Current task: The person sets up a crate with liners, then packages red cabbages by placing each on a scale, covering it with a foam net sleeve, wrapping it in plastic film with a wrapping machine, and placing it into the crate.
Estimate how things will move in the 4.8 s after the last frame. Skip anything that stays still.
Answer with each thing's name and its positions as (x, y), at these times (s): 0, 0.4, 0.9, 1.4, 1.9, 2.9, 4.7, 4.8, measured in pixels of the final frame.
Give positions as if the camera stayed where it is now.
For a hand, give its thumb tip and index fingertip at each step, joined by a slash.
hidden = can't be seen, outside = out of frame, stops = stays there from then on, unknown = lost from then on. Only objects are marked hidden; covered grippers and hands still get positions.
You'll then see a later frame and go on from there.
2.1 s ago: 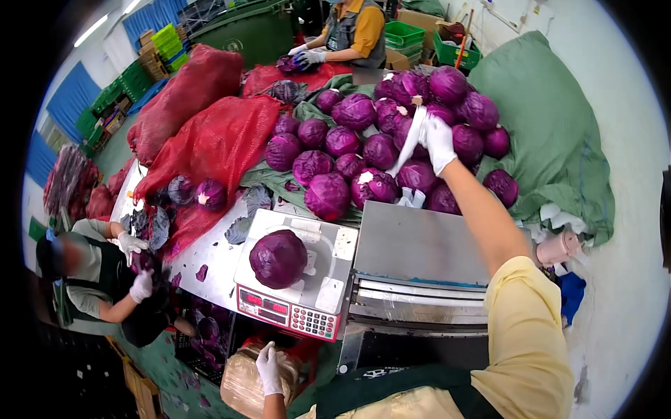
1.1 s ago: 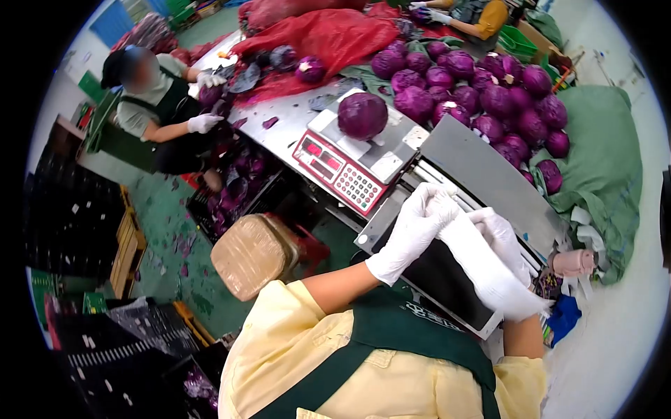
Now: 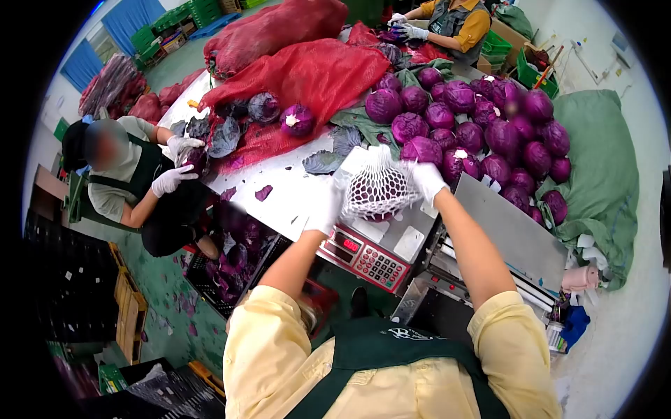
red cabbage: (377, 195) (405, 271) (520, 334) (544, 231) (546, 244) (595, 259) (466, 350) (470, 350)
white foam net sleeve: (377, 184) (409, 279) (530, 338) (547, 234) (550, 245) (595, 261) (466, 350) (470, 350)
clear plastic film piece: hidden hidden hidden hidden hidden (589, 274) (467, 355) (473, 353)
left hand: (349, 188)/(344, 187) (374, 241)/(407, 246) (512, 297)/(513, 270) (561, 211)/(559, 210) (558, 206)/(548, 206) (580, 250)/(580, 214) (454, 344)/(450, 346) (468, 351)/(465, 350)
right hand: (398, 169)/(392, 173) (451, 235)/(445, 240) (555, 320)/(537, 311) (561, 223)/(550, 215) (567, 232)/(556, 228) (625, 266)/(624, 266) (483, 355)/(482, 356) (483, 355)/(482, 348)

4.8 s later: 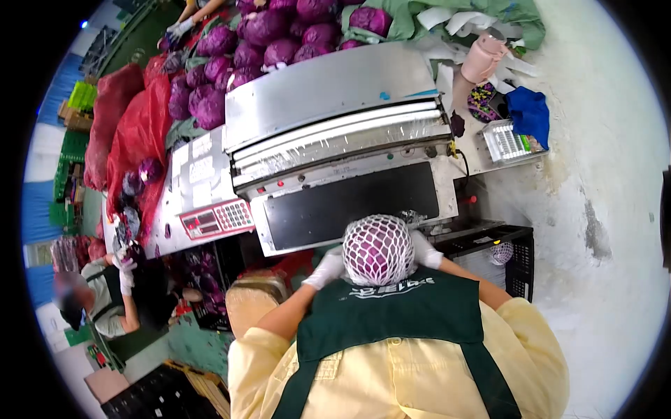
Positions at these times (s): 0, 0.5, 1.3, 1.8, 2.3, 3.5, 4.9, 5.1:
red cabbage: (377, 250) (367, 275) (526, 272) hidden hidden hidden hidden hidden
white foam net sleeve: (377, 250) (364, 271) (525, 272) hidden hidden hidden hidden hidden
red cabbage: (243, 80) (243, 80) (243, 80) (243, 80) (243, 80) (220, 60) (289, 108) (289, 108)
white foam net sleeve: hidden hidden hidden hidden hidden hidden (336, 154) (289, 231)
clear plastic film piece: (377, 252) (378, 270) (528, 273) hidden hidden hidden hidden hidden
left hand: (362, 256)/(365, 255) (406, 227)/(420, 212) (493, 222)/(489, 223) (449, 229)/(447, 225) (202, 132)/(203, 129) (180, 64)/(203, 57) (275, 95)/(269, 80) (298, 137)/(297, 133)
right hand: (393, 246)/(389, 239) (369, 237)/(353, 221) (537, 283)/(534, 269) (540, 251)/(543, 250) (468, 182)/(470, 173) (231, 34)/(230, 34) (313, 104)/(319, 127) (286, 144)/(282, 117)

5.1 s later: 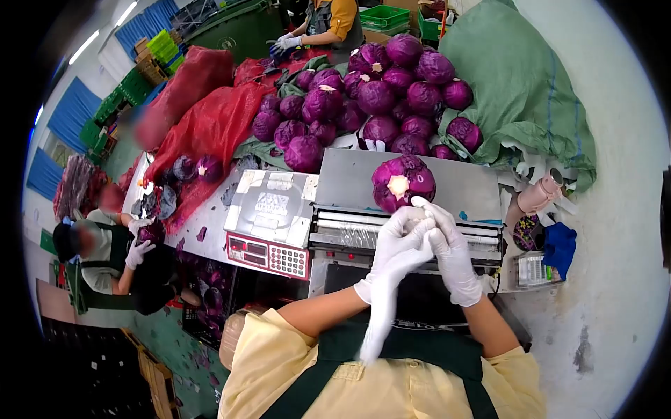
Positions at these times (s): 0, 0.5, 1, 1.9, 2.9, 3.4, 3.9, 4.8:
red cabbage: (404, 184) (404, 184) (404, 184) (377, 298) (419, 192) (417, 172) (422, 175) (430, 171)
white foam net sleeve: (386, 293) (446, 274) (402, 163) (389, 289) (416, 191) (417, 175) (422, 174) (430, 170)
left hand: (433, 228)/(431, 222) (421, 279)/(424, 272) (363, 156)/(358, 162) (356, 233)/(393, 245) (367, 162)/(396, 167) (388, 140)/(386, 133) (390, 140)/(391, 142) (339, 215)/(366, 202)
right hand: (430, 232)/(424, 203) (462, 232)/(453, 237) (431, 146)/(419, 152) (445, 243)/(425, 258) (466, 158)/(439, 145) (457, 142)/(447, 132) (451, 151)/(441, 152) (494, 230)/(473, 214)

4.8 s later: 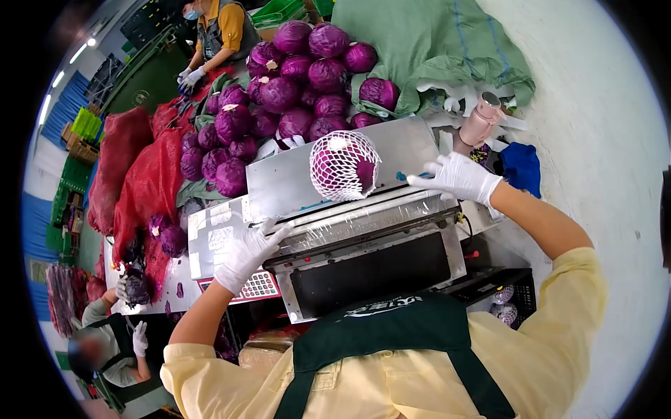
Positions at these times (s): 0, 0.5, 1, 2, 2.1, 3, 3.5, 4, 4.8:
red cabbage: (345, 166) (345, 166) (339, 150) (381, 287) (390, 287) (387, 384) (435, 350) (525, 334) hidden
white foam net sleeve: (344, 166) (344, 166) (339, 150) (381, 287) (390, 287) (387, 384) (438, 351) (526, 334) hidden
clear plastic film piece: (356, 220) (346, 188) (339, 158) (383, 288) (390, 290) (387, 384) (434, 349) (526, 334) hidden
left hand: (276, 243)/(294, 222) (246, 209)/(250, 205) (323, 154)/(310, 134) (318, 296)/(329, 302) (303, 306)/(313, 306) (338, 377)/(338, 370) (452, 292)/(452, 277) (517, 294)/(511, 294) (263, 323)/(252, 312)
right hand: (441, 195)/(410, 189) (447, 137)/(448, 136) (365, 174)/(350, 132) (460, 261)/(453, 280) (472, 261)/(470, 281) (377, 337)/(375, 334) (466, 305)/(451, 308) (538, 346)/(533, 334) (484, 291)/(478, 280)

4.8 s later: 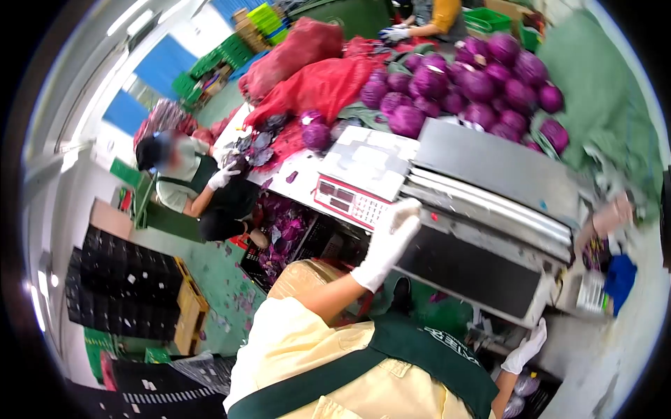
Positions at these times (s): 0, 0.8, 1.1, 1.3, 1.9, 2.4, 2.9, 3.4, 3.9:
red cabbage: (317, 136) (319, 139) (356, 132) (383, 143) (400, 135) (382, 159) stops
white foam net sleeve: hidden hidden hidden hidden hidden (597, 152) (513, 255) (423, 211) (384, 160)
left hand: (403, 211)/(399, 198) (307, 124)/(314, 128) (345, 112)/(354, 120) (381, 126)/(378, 120) (415, 141)/(399, 107) (437, 137)/(437, 129) (508, 203)/(508, 197) (427, 215)/(432, 219) (364, 166)/(361, 168)
right hand: (544, 335)/(543, 326) (541, 328)/(533, 319) (539, 318)/(535, 309) (542, 316)/(537, 310) (612, 204)/(615, 195) (600, 159)/(601, 161) (516, 201)/(508, 187) (454, 172)/(449, 179) (400, 149)/(399, 158)

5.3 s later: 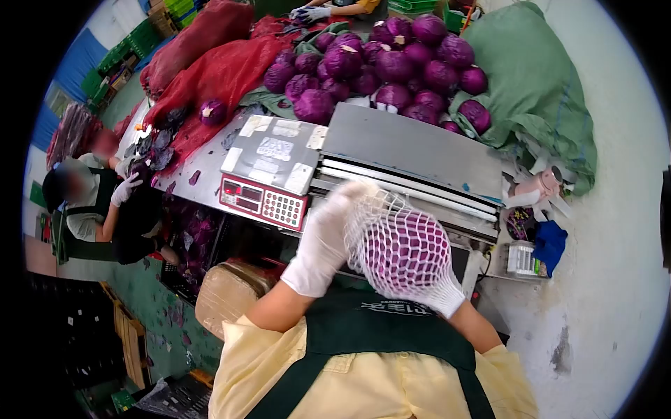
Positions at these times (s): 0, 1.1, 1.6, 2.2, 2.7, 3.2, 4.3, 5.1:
red cabbage: (406, 251) (433, 133) (430, 139) (430, 139) (430, 139) (433, 237) (405, 295) (354, 308)
white foam net sleeve: (402, 249) (433, 136) (430, 140) (430, 140) (430, 140) (433, 238) (404, 296) (354, 308)
clear plastic film piece: hidden hidden hidden (428, 180) (425, 127) (425, 229) (396, 295) (363, 306)
left hand: (329, 190)/(346, 175) (420, 101)/(426, 110) (397, 109)/(394, 103) (380, 161)/(385, 162) (407, 156)/(423, 98) (423, 189)/(434, 225) (361, 276)/(364, 283) (407, 276)/(408, 275)
right hand: (432, 214)/(402, 215) (457, 105)/(445, 102) (472, 130)/(469, 124) (480, 199)/(479, 199) (473, 133)/(465, 108) (455, 261)/(436, 242) (433, 296)/(430, 296) (365, 289)/(361, 263)

